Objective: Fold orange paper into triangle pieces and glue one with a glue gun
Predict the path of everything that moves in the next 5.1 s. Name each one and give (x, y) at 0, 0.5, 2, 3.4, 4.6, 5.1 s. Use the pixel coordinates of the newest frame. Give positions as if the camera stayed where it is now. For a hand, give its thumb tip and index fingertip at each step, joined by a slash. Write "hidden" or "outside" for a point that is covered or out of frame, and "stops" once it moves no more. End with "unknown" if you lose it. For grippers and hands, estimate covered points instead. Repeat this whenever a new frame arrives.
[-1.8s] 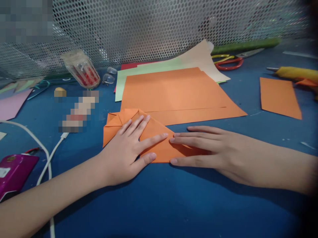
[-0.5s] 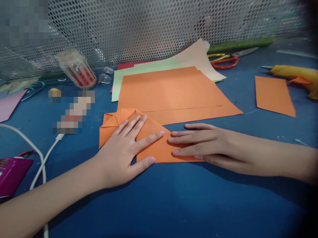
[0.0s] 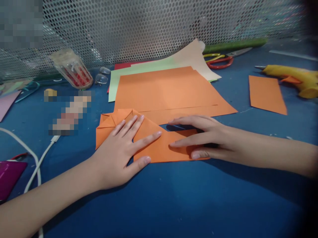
orange paper sheet with creases: (157, 145) (158, 145) (157, 146) (147, 146) (156, 147) (144, 143)
left hand: (150, 155)/(159, 132) (150, 155)/(160, 132) (150, 155)/(159, 133) (141, 148)/(150, 133) (139, 152)/(155, 143) (130, 167)/(131, 177)
right hand: (188, 156)/(169, 150) (204, 150)/(178, 161) (207, 157)/(175, 162) (169, 158)/(141, 167) (229, 157)/(189, 165) (183, 153)/(158, 160)

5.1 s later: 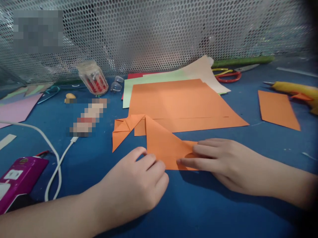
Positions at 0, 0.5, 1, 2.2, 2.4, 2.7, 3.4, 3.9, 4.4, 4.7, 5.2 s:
orange paper sheet with creases: (166, 148) (170, 151) (204, 160) (193, 198) (194, 198) (194, 196) (193, 195) (194, 191) (193, 183) stops
left hand: (159, 168)/(154, 179) (132, 154)/(143, 155) (164, 152)/(167, 149) (186, 181)/(181, 151) (187, 183)/(181, 151) (187, 181)/(182, 151) (186, 180)/(184, 154) (192, 196)/(185, 156) (167, 189)/(183, 156) (169, 188)/(186, 157) (167, 188)/(194, 157)
right hand: (204, 160)/(179, 165) (190, 159)/(175, 134) (224, 162)/(188, 148) (208, 156)/(182, 147) (211, 154)/(183, 146) (215, 157)/(188, 149) (217, 158)/(187, 147) (218, 157)/(189, 145) (207, 144)/(188, 148) (209, 149)/(189, 148) (211, 148)/(191, 150)

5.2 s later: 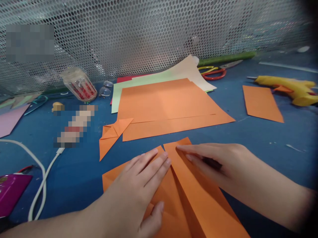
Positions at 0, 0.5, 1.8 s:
left hand: (150, 198)/(174, 162) (169, 224)/(177, 169) (162, 198)/(179, 169)
right hand: (192, 152)/(175, 154) (195, 149)/(178, 152) (194, 160)/(181, 155)

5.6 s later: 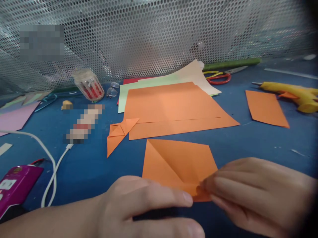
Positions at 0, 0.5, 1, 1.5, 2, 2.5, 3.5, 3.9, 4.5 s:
orange paper sheet with creases: (178, 169) (183, 165) (181, 161) (182, 161) (181, 162) (177, 161) (180, 160) stops
left hand: (186, 216)/(192, 176) (150, 168)/(167, 171) (179, 219)/(175, 169) (174, 236)/(176, 169) (172, 232)/(180, 170) (152, 219)/(180, 172) (160, 207)/(185, 174) (159, 205)/(185, 174) (160, 201)/(185, 177)

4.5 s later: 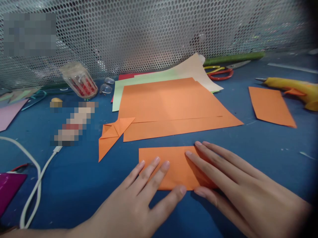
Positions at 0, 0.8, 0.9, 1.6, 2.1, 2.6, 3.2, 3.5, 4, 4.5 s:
left hand: (157, 212)/(185, 189) (155, 219)/(184, 186) (155, 220)/(184, 187) (152, 218)/(183, 187) (152, 216)/(185, 186) (164, 202)/(174, 193) (158, 205)/(145, 199) (150, 205)/(145, 199) unknown
right hand: (197, 186)/(181, 161) (204, 191)/(182, 176) (205, 190)/(183, 176) (198, 183)/(181, 173) (190, 177)/(192, 193) (189, 178)/(187, 193) (214, 180)/(217, 190) (221, 179)/(214, 186) (200, 182)/(198, 190) (213, 179)/(207, 182)

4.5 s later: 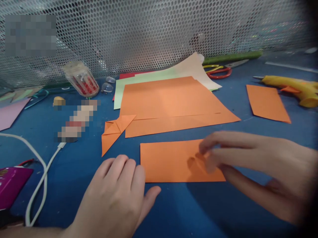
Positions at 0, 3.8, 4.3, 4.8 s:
orange paper sheet with creases: (179, 161) (205, 155) stops
left hand: (151, 178)/(137, 186) (157, 177)/(160, 169) (157, 189)/(170, 175) (158, 188)/(172, 176)

